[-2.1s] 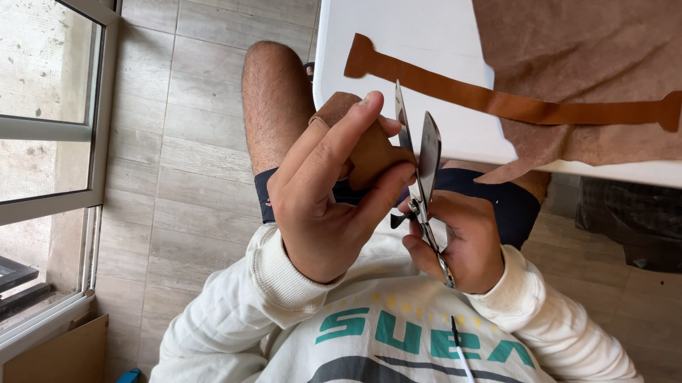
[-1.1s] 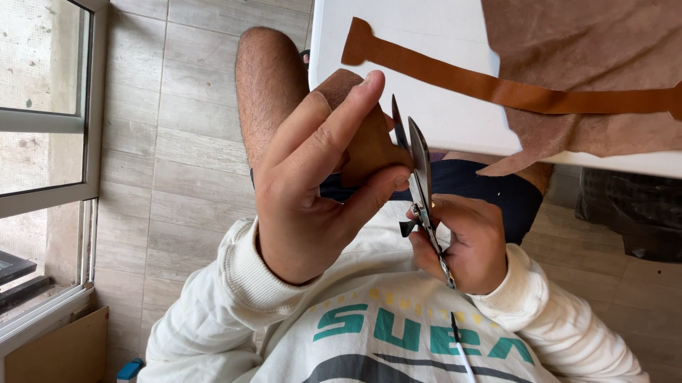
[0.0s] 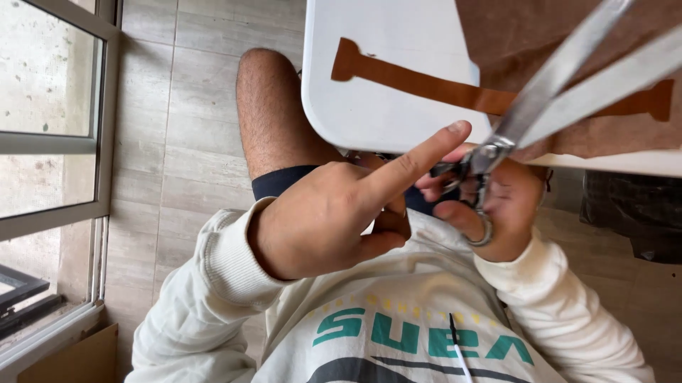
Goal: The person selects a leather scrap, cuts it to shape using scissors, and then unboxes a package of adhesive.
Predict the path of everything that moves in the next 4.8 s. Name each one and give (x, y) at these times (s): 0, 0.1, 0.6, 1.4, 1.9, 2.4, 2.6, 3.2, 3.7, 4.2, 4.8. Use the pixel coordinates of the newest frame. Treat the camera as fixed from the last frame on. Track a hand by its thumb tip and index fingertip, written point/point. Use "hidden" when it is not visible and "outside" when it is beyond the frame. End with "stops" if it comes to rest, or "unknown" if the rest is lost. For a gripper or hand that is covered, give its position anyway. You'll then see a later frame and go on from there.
large metal scissors: (490, 154) (461, 167) (460, 174) (420, 216) (432, 213) (427, 218) (425, 221) (422, 219) (421, 220) (442, 216) outside
brown leather strap: (392, 218) (395, 216) (406, 197) (407, 183) (425, 205) (417, 203) (415, 205) (411, 217) (408, 220) (407, 216) (408, 195)
left hand: (391, 224)/(445, 133) (391, 215)/(450, 131) (410, 197)/(404, 173) (420, 188)/(405, 177) (426, 194)/(411, 193) (417, 189)/(403, 188) (416, 186)/(406, 186) (417, 188)/(413, 195) (419, 188)/(411, 202) (418, 191)/(409, 209) (404, 214)/(398, 212)
right hand: (439, 209)/(444, 166) (422, 222)/(419, 184) (424, 216)/(429, 175) (407, 252)/(414, 240) (414, 243)/(421, 241) (410, 243)/(409, 234) (409, 244)/(412, 237) (413, 247)/(416, 243) (415, 246)/(418, 243) (427, 239)/(430, 214) (680, 56)/outside

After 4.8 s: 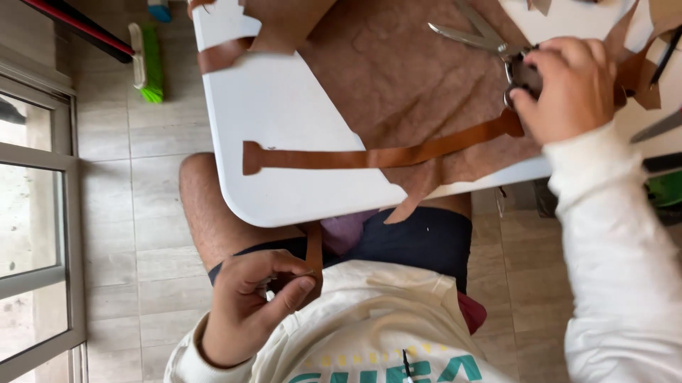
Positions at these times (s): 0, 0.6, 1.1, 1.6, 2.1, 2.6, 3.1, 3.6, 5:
brown leather strap: (313, 261) (398, 242) (436, 233) (363, 241) (334, 187) (339, 206) (308, 212) (247, 198) (367, 184)
brown leather strap with flared ends: (389, 157) (389, 156) (392, 210) (329, 188) (328, 170) (310, 209) (320, 203) (238, 203) (357, 179)
large brown suede sheet: (416, 74) (416, 74) (416, 74) (416, 74) (416, 74) (416, 74) (416, 74) (417, 57) (439, 32)
left hand: (312, 279)/(310, 278) (371, 191)/(366, 175) (371, 208)/(385, 193) (349, 255)/(345, 239) (332, 226)/(334, 190) (302, 198)/(322, 170) (325, 216)/(331, 190) (285, 208)/(275, 181) (380, 232)/(385, 196)
right hand: (510, 87)/(521, 62) (413, 253)/(402, 227) (437, 242)/(408, 231) (445, 242)/(428, 216) (431, 244)/(415, 236) (381, 262)/(375, 250) (376, 266)/(371, 263) (440, 174)/(456, 149) (387, 233)/(396, 209)

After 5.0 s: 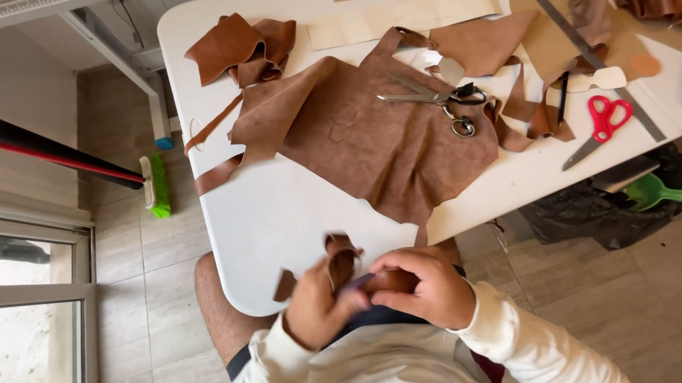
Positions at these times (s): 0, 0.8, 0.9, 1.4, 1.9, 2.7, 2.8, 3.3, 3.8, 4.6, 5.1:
brown leather strap: (343, 261) hidden hidden hidden (338, 253) outside outside hidden hidden outside outside
brown leather strap with flared ends: (340, 255) hidden hidden hidden (335, 247) outside outside hidden hidden outside outside
large brown suede sheet: (368, 138) (359, 130) (360, 131) (359, 152) (359, 152) hidden hidden hidden hidden hidden hidden
right hand: (368, 300)/(373, 276) (450, 167)/(459, 152) (442, 164)/(457, 143) (452, 149)/(469, 122) (508, 237)/(525, 209) unknown

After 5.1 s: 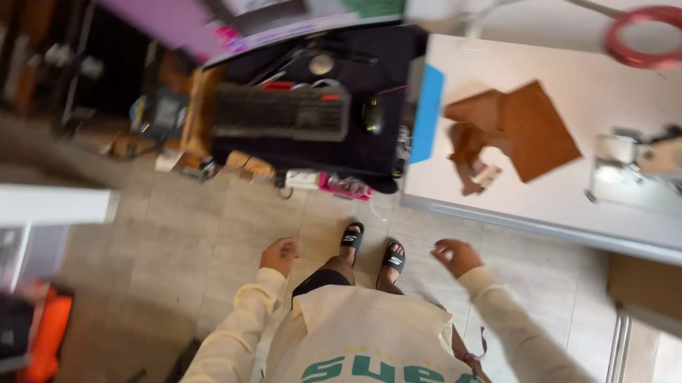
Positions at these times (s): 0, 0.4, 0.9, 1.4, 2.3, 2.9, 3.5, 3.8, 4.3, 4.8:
white cloth: (172, 155) (172, 155) (172, 155) (172, 155) (172, 155) (172, 155) (187, 159) (194, 160) (188, 149) (187, 142)
left hand: (294, 250)/(295, 241) (252, 349)/(251, 346) outside outside (113, 359)/(121, 356) (153, 211)/(152, 201) (196, 175)/(210, 173) (188, 164)/(199, 161) (173, 153)/(178, 148) (156, 136)/(160, 136)
right hand: (435, 253)/(435, 244) (357, 250)/(358, 242) (241, 340)/(240, 329) (206, 321)/(210, 310) (142, 273)/(148, 267) (180, 189)/(187, 170) (187, 180)/(182, 183) (184, 189)/(183, 190) stops

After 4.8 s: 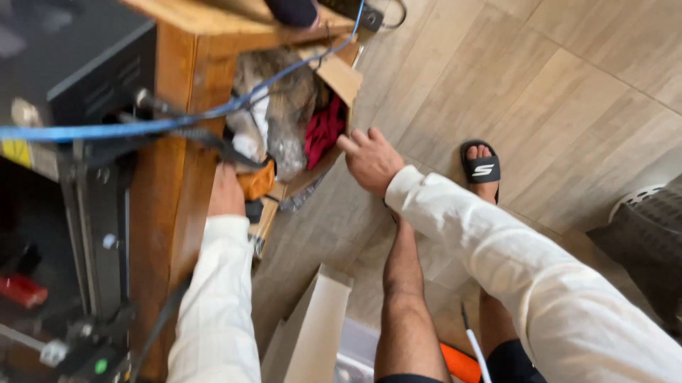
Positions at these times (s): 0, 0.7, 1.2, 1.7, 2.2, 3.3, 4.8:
open cardboard box: (314, 117) (314, 117) (319, 94) (309, 114) (318, 117) (338, 105) (340, 92)
white cloth: (250, 128) (255, 113) (241, 114) (218, 127) (216, 132) (275, 100) (275, 100)
left hand: (225, 173)/(227, 167) (240, 173)/(240, 166) (307, 100)/(310, 105) (266, 109)/(263, 112) (257, 117)/(260, 125) (332, 101)/(331, 88) (345, 108)/(352, 99)
right hand: (352, 160)/(353, 160) (288, 130)/(278, 109) (276, 149)/(281, 146) (330, 154)/(331, 146) (345, 150)/(347, 149) (337, 169)/(345, 141) (452, 265)/(457, 262)

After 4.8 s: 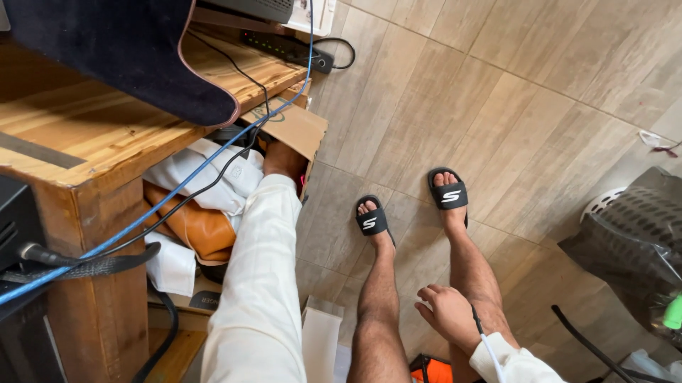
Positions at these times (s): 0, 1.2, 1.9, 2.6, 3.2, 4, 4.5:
green and white adhesive package: hidden hidden (276, 201) (282, 201) (418, 265) outside outside
left hand: (296, 157)/(303, 147) (293, 150)/(295, 147) (273, 228)/(271, 232) (262, 252)/(266, 231) (292, 205)/(293, 178) (677, 350)/(681, 336) outside
right hand: (416, 304)/(421, 300) (419, 317)/(425, 315) (433, 329)/(440, 329) (285, 208)/(293, 200) (418, 287)/(421, 292) outside outside

